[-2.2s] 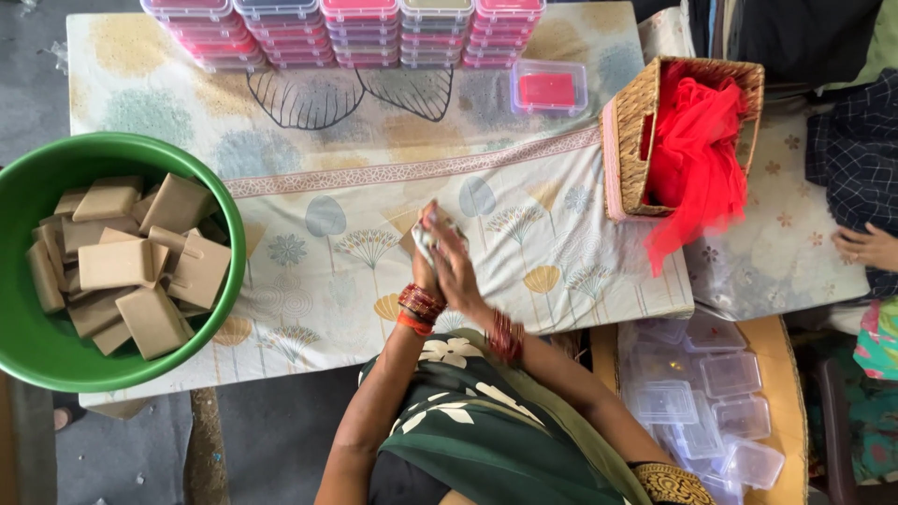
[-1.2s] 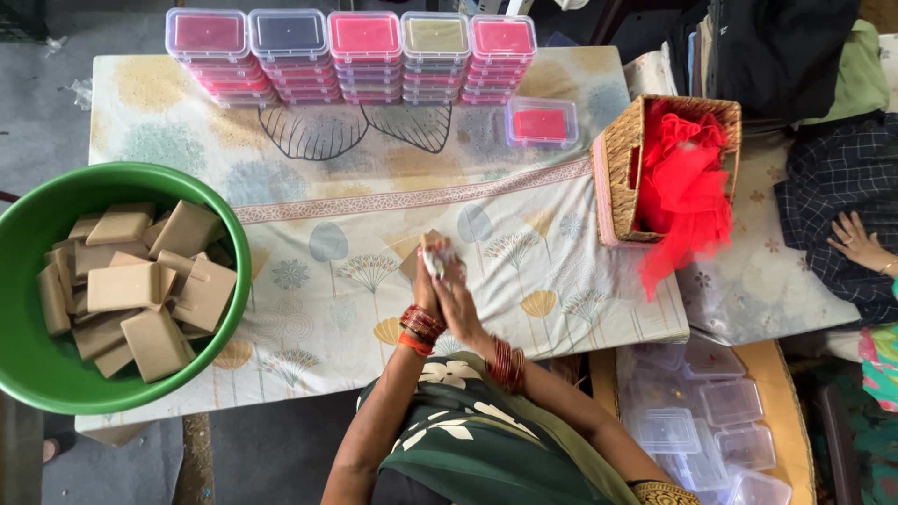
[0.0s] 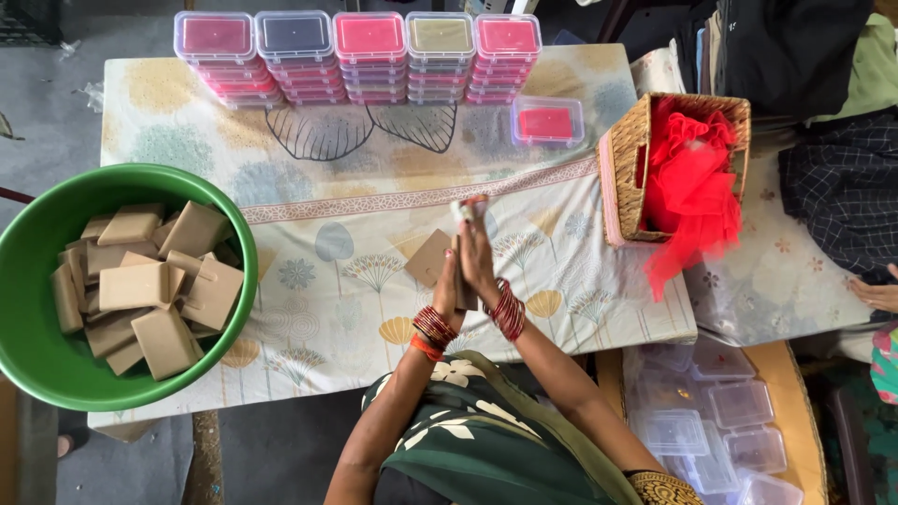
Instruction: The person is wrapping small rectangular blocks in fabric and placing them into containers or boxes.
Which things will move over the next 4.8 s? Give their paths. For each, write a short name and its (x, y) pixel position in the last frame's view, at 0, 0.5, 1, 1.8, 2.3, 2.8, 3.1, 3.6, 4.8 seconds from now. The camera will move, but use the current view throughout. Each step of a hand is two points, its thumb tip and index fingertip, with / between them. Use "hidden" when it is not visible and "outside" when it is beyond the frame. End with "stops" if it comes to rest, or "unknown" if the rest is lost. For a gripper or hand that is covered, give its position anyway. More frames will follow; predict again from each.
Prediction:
white floral cloth: (466, 213) (457, 220) (451, 230) (451, 254) (443, 263) (446, 269) (469, 238) (430, 261) (507, 284)
tan rectangular block: (463, 283) (460, 282) hidden hidden hidden hidden (465, 292) hidden (508, 307)
left hand: (446, 253)/(463, 245) (447, 249)/(466, 242) (440, 252)/(457, 243) (436, 258)/(457, 248) (432, 263)/(454, 253) (433, 262)/(457, 250) (445, 264)/(463, 260) (425, 263)/(447, 252) (512, 310)/(508, 285)
right hand: (466, 226)/(467, 201) (458, 235)/(460, 208) (452, 248)/(449, 220) (449, 273)/(449, 245) (444, 280)/(445, 250) (444, 284)/(443, 254) (472, 247)/(463, 231) (435, 280)/(429, 251) (386, 354)/(389, 288)

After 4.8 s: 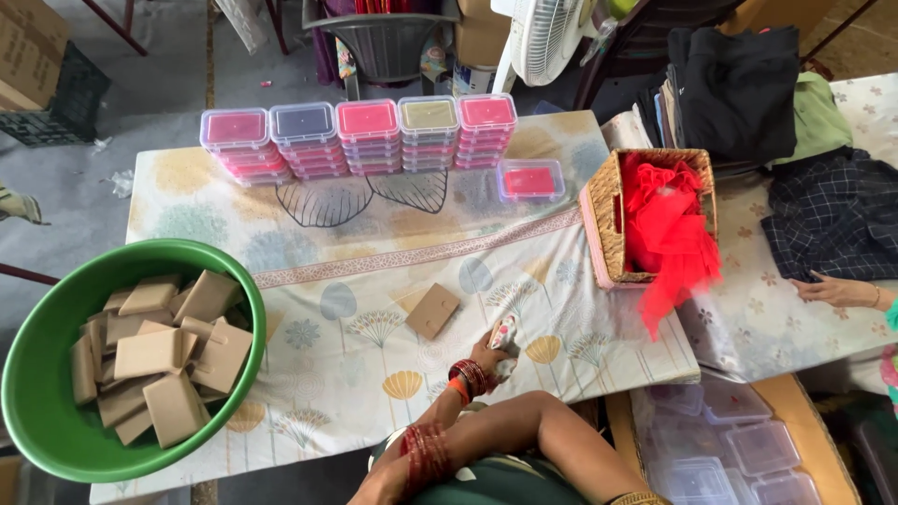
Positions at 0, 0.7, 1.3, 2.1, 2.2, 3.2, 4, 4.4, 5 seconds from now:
white floral cloth: (502, 331) (487, 330) (489, 322) (438, 310) (437, 310) (433, 310) (444, 289) (433, 298) (440, 296)
tan rectangular block: (505, 353) (492, 350) (493, 344) hidden hidden hidden (453, 339) hidden hidden
left hand: (509, 356)/(504, 332) (495, 347)/(493, 329) (497, 343)/(489, 320) (435, 315)/(450, 305) (433, 314)/(447, 302) stops
right hand: (381, 387)/(383, 325) (339, 407)/(314, 343) (320, 466)/(307, 457) (434, 327)/(438, 297) (435, 325)/(438, 296) (442, 327)/(438, 299) (449, 307)/(449, 282) (444, 316)/(438, 287) (447, 317)/(442, 290)

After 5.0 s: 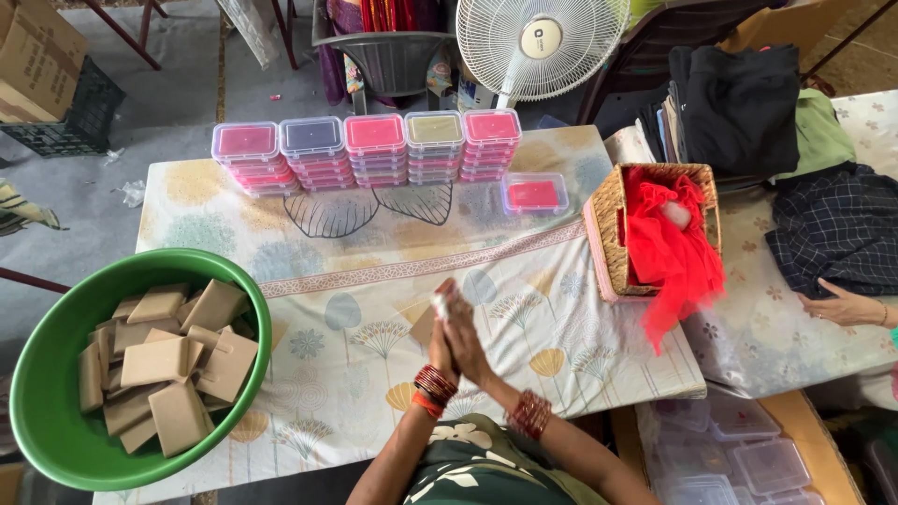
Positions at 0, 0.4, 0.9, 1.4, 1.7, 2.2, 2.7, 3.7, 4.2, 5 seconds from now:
white floral cloth: (443, 302) (437, 326) (427, 325) (425, 329) (436, 294) (438, 290) (433, 300) (439, 300) (439, 293) (423, 318)
right hand: (450, 323)/(446, 296) (444, 346)/(440, 314) (437, 344)/(432, 309) (435, 347)/(431, 315) (441, 314)/(442, 285) (444, 310)/(443, 282) (439, 314)/(440, 287) (446, 312)/(445, 287) (446, 304)/(447, 280) (427, 333)/(423, 303)

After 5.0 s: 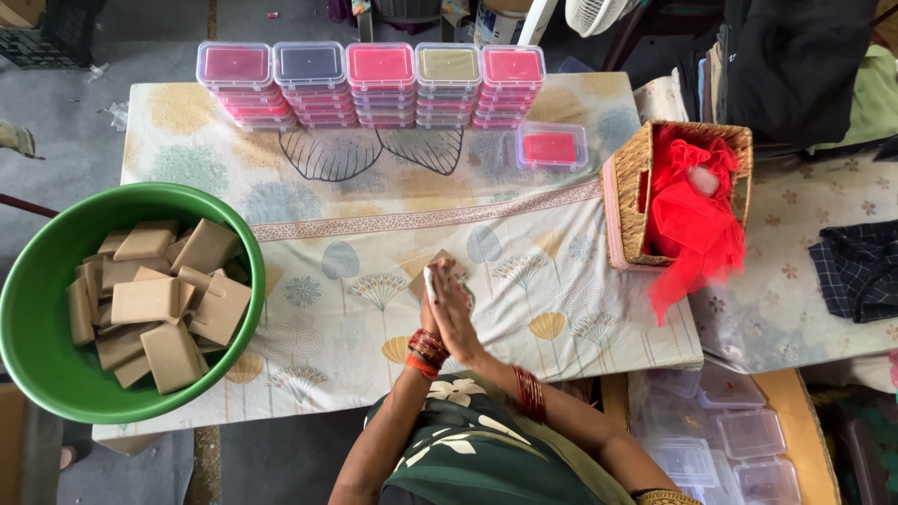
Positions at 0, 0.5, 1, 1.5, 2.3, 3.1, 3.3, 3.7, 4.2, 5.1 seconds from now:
white floral cloth: (434, 283) (439, 286) (449, 273) (450, 259) (432, 285) (446, 257) (432, 279) (441, 261) (442, 261) (423, 286)
right hand: (437, 299)/(435, 267) (440, 306)/(437, 276) (452, 292)/(451, 263) (455, 273)/(459, 247) (436, 303)/(434, 273) (454, 264)/(458, 241) (433, 307)/(432, 277) (449, 275)/(449, 253) (451, 269)/(453, 248) (436, 309)/(430, 281)

